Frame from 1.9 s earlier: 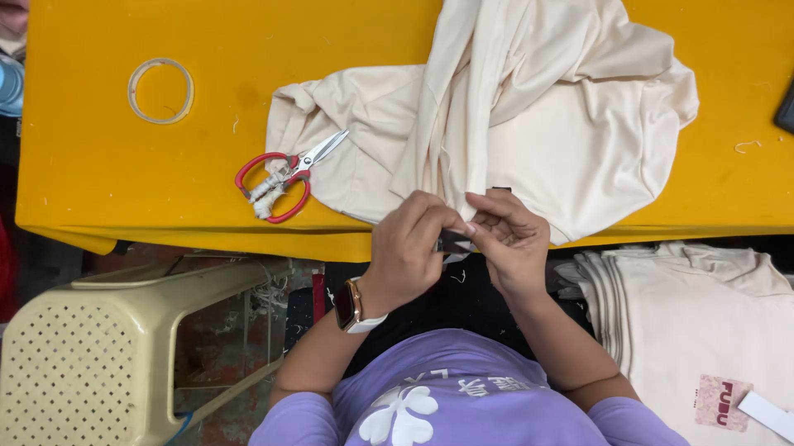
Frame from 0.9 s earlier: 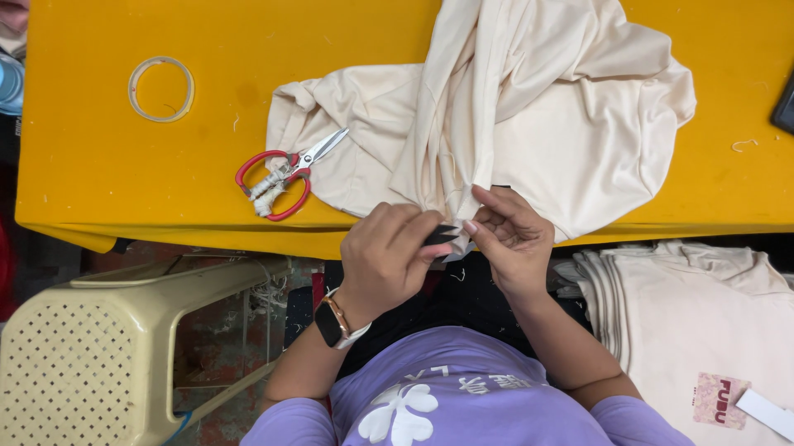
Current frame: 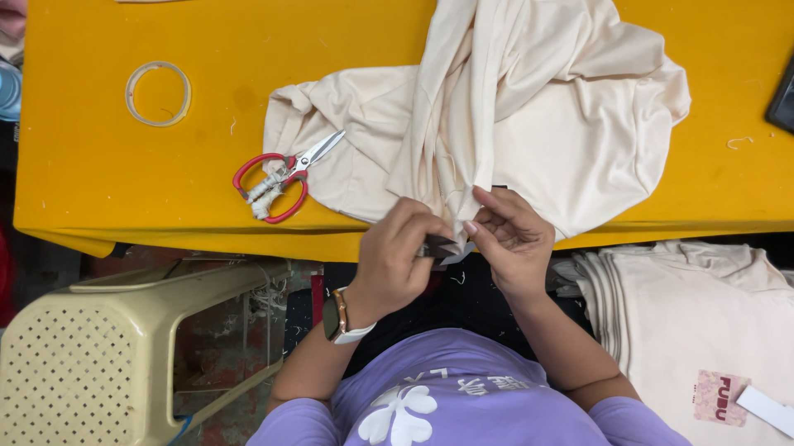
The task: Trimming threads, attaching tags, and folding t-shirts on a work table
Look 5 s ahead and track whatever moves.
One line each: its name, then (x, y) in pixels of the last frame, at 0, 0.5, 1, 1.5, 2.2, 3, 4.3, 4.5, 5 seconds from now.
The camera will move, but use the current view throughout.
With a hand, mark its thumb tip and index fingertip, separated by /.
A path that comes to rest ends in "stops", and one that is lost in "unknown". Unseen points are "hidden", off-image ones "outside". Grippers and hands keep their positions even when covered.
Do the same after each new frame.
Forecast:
black thread snips: (434, 247) (444, 226) (438, 227) (431, 234) (427, 217) (439, 225) (443, 226) (444, 225) (440, 241)
left hand: (430, 232)/(449, 234) (449, 233)/(443, 206) (470, 231)/(455, 232) (454, 225)/(461, 218) (446, 218)/(447, 211) (446, 232)/(440, 205) (439, 234)/(436, 212) (438, 229)/(437, 213) (463, 237)/(450, 236)

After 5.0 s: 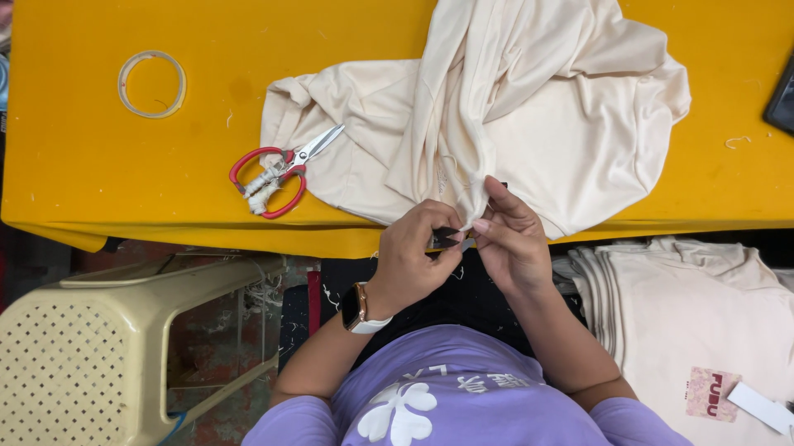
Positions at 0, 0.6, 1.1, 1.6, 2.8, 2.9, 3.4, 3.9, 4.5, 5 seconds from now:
black thread snips: (440, 239) (395, 208) (395, 212) (421, 227) (433, 285) (424, 280) (423, 233) (435, 232) (403, 259) (400, 267)
left hand: (464, 235)/(451, 234) (411, 200)/(418, 191) (415, 208)/(413, 199) (447, 224)/(444, 213) (436, 256)/(432, 264) (444, 257)/(435, 260) (423, 225)/(439, 219) (428, 235)/(446, 218) (430, 256)/(413, 258) (416, 270)/(405, 264)
right hand: (477, 226)/(488, 183) (499, 200)/(498, 226) (506, 198)/(496, 227) (503, 194)/(501, 221) (485, 219)/(490, 170) (475, 225)/(487, 172) (452, 233)/(476, 174) (451, 235)/(473, 176) (463, 221)/(466, 164) (470, 168)/(472, 121)

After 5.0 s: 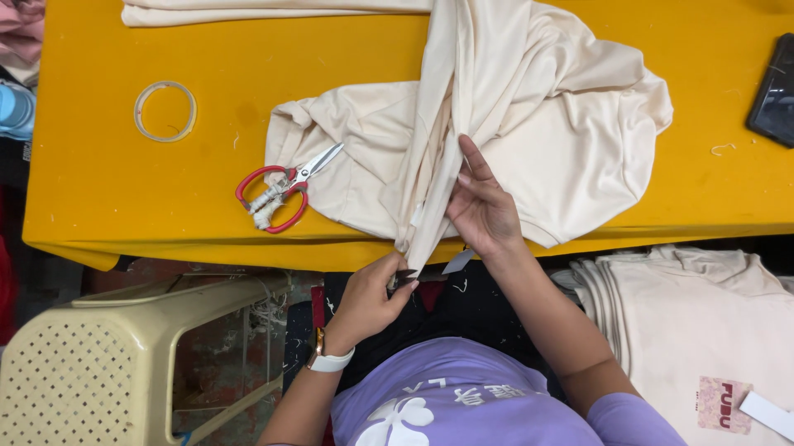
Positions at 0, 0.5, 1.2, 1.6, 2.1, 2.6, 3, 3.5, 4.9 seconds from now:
black thread snips: (398, 279) (179, 179) (179, 189) stops
red-handled scissors: (290, 183) (290, 183) (290, 190) (352, 269) (435, 263) (444, 256) (447, 256) stops
left hand: (415, 282)/(404, 277) (184, 181)/(176, 168) (263, 215)/(258, 202) (379, 269)/(371, 252) (429, 294)/(429, 265) (436, 285)/(436, 253) (440, 282)/(444, 251) (451, 279)/(450, 246) (441, 286)/(441, 257)
right hand: (463, 183)/(463, 139) (447, 178)/(476, 112) (446, 181)/(457, 131) (463, 216)/(481, 169) (488, 234)/(515, 188) (485, 235)/(515, 188) (486, 230)/(513, 189) stops

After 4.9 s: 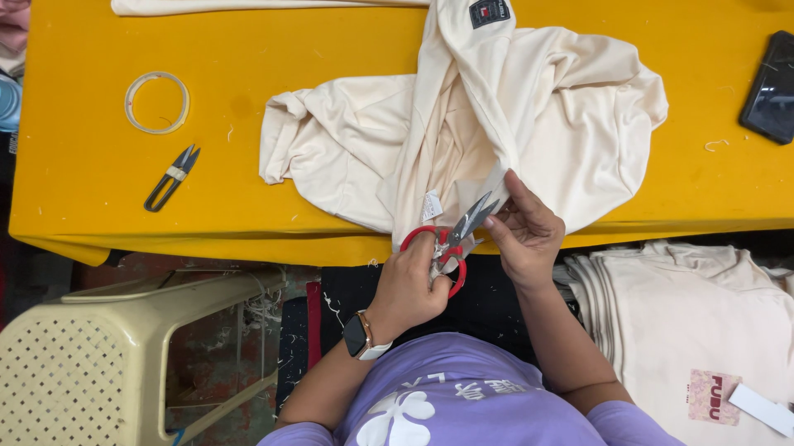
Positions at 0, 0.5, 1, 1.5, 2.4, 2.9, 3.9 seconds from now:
cream FUBU t-shirt: (473, 125) (472, 125) (473, 125) (470, 137) (460, 150) stops
red-handled scissors: (448, 244) (448, 245) (449, 242) (434, 235) (360, 247) (273, 187) (231, 126)
left hand: (438, 277)/(438, 248) (437, 275)/(441, 246) (440, 270)/(448, 239) (447, 262)/(433, 236) (370, 269)/(367, 250) (289, 208)/(270, 194) (267, 193)/(272, 193)
right hand: (486, 219)/(514, 175) (490, 214)/(513, 179) (482, 222)/(510, 177) (502, 190)/(505, 135) (658, 94)/(673, 77) (733, 101)/(782, 107) (511, 125)/(521, 126)

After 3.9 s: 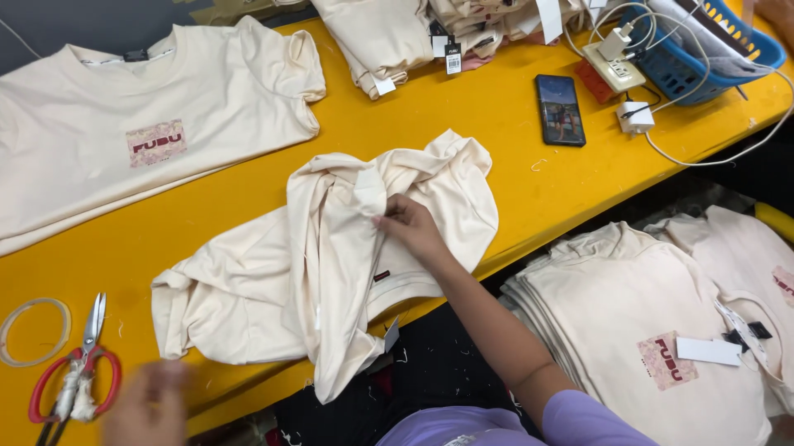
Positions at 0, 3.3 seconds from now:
right hand: (373, 220)/(382, 217) (582, 162)/(585, 158)

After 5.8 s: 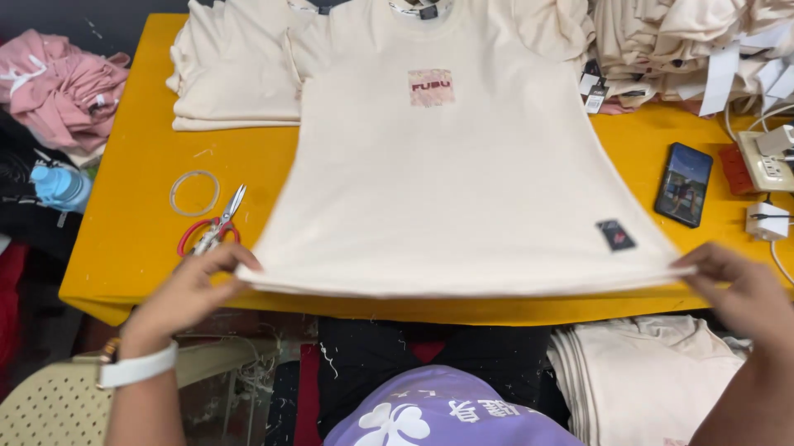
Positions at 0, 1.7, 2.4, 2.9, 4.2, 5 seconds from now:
cream FUBU t-shirt: (447, 149) (452, 171) (452, 171) (454, 168) (497, 184) (451, 163)
left hand: (248, 282)/(258, 273) (336, 186)/(377, 140) (269, 70)/(269, 64) (303, 304)/(290, 324) (211, 90)/(218, 96) (331, 97)/(330, 85)
right hand: (687, 277)/(678, 269) (399, 149)/(384, 126) (464, 45)/(463, 28) (628, 81)/(632, 77) outside (608, 105)/(606, 102)

